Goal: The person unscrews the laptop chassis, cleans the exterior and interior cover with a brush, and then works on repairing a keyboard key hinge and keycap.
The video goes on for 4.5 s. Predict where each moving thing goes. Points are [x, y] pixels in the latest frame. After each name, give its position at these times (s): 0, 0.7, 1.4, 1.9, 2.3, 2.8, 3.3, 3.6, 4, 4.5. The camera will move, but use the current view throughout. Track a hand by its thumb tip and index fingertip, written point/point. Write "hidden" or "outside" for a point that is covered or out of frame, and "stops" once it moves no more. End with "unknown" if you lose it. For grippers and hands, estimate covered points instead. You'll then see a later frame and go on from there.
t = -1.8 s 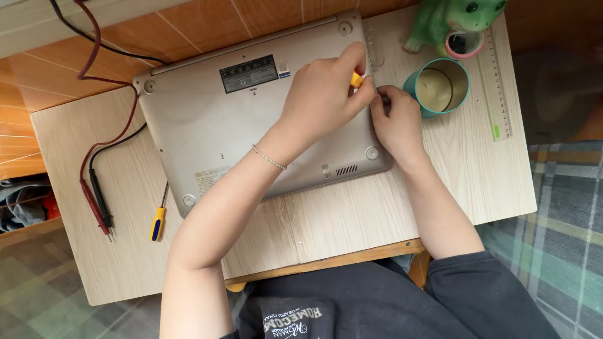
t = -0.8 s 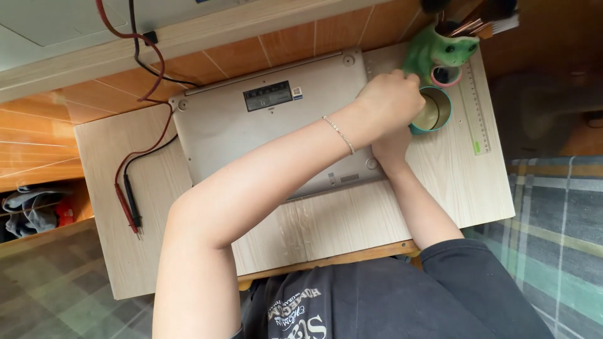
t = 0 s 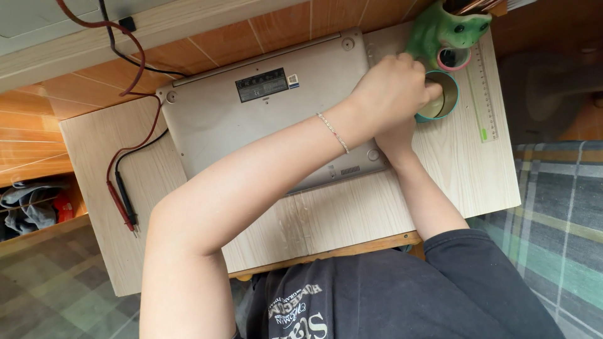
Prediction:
left hand: [414, 94]/[415, 92] [395, 96]/[394, 92] [396, 90]/[396, 91] [397, 86]/[400, 84] [385, 86]/[385, 84] [389, 107]/[402, 100] [377, 105]/[377, 88] [364, 102]/[365, 93] [377, 106]/[380, 99] [384, 88]/[377, 74]
right hand: [371, 104]/[385, 85] [376, 101]/[384, 92] [372, 105]/[380, 98] [379, 105]/[379, 99] [378, 113]/[376, 106] [364, 105]/[385, 81] [356, 115]/[363, 102] [351, 121]/[352, 94] [357, 108]/[358, 92] [362, 97]/[358, 95]

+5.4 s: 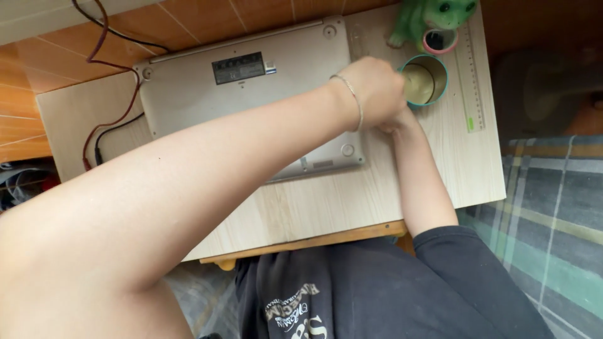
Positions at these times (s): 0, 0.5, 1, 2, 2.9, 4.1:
left hand: [379, 118]/[376, 108] [353, 82]/[351, 90] [365, 109]/[374, 100] [368, 96]/[376, 85] [377, 109]/[375, 94] [346, 88]/[349, 73]
right hand: [373, 87]/[366, 82] [357, 89]/[349, 89] [355, 101]/[354, 93] [362, 87]/[357, 92] [357, 84]/[362, 74] [361, 88]/[352, 89]

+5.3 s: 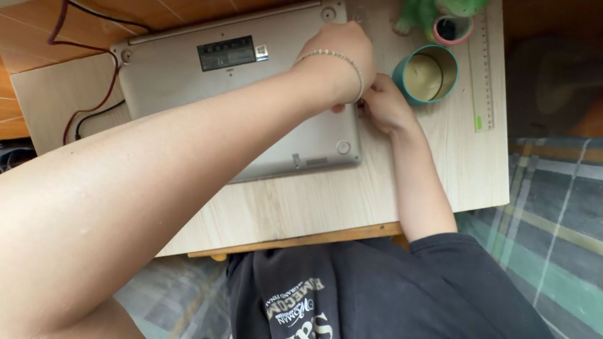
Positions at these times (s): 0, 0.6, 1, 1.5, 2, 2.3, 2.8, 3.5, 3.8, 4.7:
left hand: [353, 73]/[352, 77] [362, 116]/[365, 110] [365, 111]/[371, 103] [354, 86]/[347, 87] [358, 89]/[362, 85] [377, 108]/[370, 97] [368, 81]/[363, 75] [376, 91]/[377, 85] [364, 84]/[364, 85] [353, 42]/[352, 35]
right hand: [354, 86]/[350, 87] [361, 97]/[362, 86] [356, 88]/[356, 72] [354, 81]/[349, 84] [363, 75]/[355, 75] [364, 84]/[361, 80] [355, 82]/[353, 81] [360, 69]/[353, 69] [361, 69]/[354, 69] [361, 67]/[348, 67]

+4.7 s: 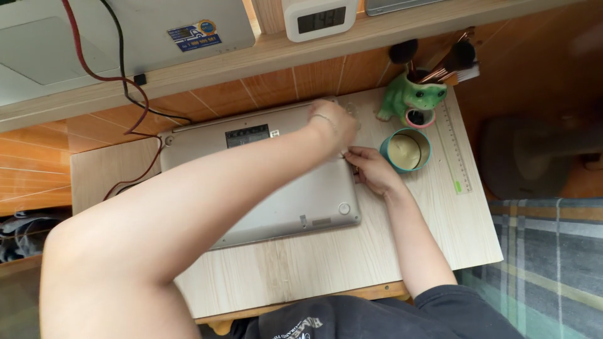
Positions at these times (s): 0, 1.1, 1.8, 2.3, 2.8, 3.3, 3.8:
left hand: [337, 138]/[337, 132] [351, 156]/[351, 156] [351, 163]/[352, 158] [352, 162]/[353, 159] [352, 168]/[349, 165] [335, 148]/[336, 140] [353, 157]/[354, 155]
right hand: [347, 153]/[337, 153] [346, 157]/[341, 154] [348, 158]/[343, 154] [348, 161]/[346, 155] [344, 152]/[343, 141] [343, 151]/[336, 152] [347, 148]/[340, 150]

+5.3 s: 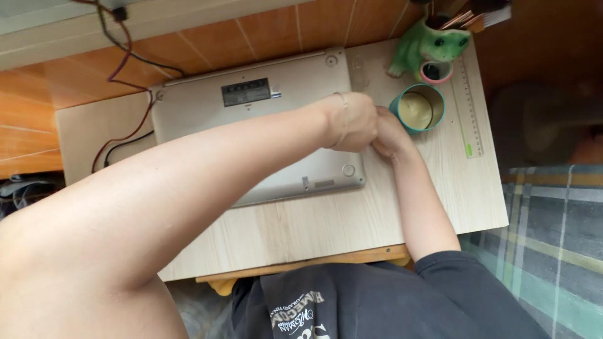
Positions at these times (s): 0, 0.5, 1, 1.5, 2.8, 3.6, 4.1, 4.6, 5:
yellow and red screwdriver: hidden [163, 219] [150, 203] stops
makeup brush with reddish handle: hidden hidden hidden hidden hidden [326, 170] [343, 158] [321, 100] [278, 100]
silver laptop: [254, 130] [254, 130] [254, 130] [271, 146] [280, 160] [277, 165] stops
left hand: [347, 134]/[343, 132] [163, 220]/[156, 213] [147, 211]/[143, 204] [153, 210]/[143, 202] [214, 214]/[198, 199] [285, 233]/[287, 200] [336, 161]/[339, 160] [330, 108]/[332, 113] [287, 106]/[293, 111]
right hand: [361, 109]/[352, 106] [356, 118]/[352, 116] [363, 122]/[357, 115] [364, 122]/[358, 117] [397, 62]/[419, 50] [376, 170]/[391, 172] [416, 185]/[409, 187] [421, 183]/[416, 185] [387, 116]/[375, 113]

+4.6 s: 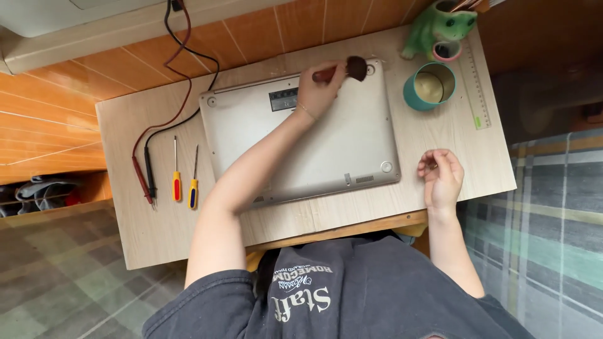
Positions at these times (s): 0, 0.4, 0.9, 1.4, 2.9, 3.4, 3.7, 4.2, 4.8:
makeup brush with reddish handle: [341, 72] [300, 70] [340, 73] [195, 125] [261, 208] [195, 109] [229, 202] [346, 160] outside
left hand: [351, 79]/[352, 85] [310, 76]/[315, 81] [344, 68]/[341, 72] [192, 122]/[199, 121] [262, 213]/[261, 207] [198, 105]/[198, 120] [234, 190]/[231, 192] [332, 189]/[340, 163] [271, 177]/[278, 168]
right hand: [439, 153]/[434, 155] [407, 84]/[394, 83] [406, 79]/[406, 55] [397, 80]/[398, 55] [398, 75]/[387, 59] [395, 78]/[383, 68] [380, 86]/[386, 65] [388, 129]/[379, 138] outside

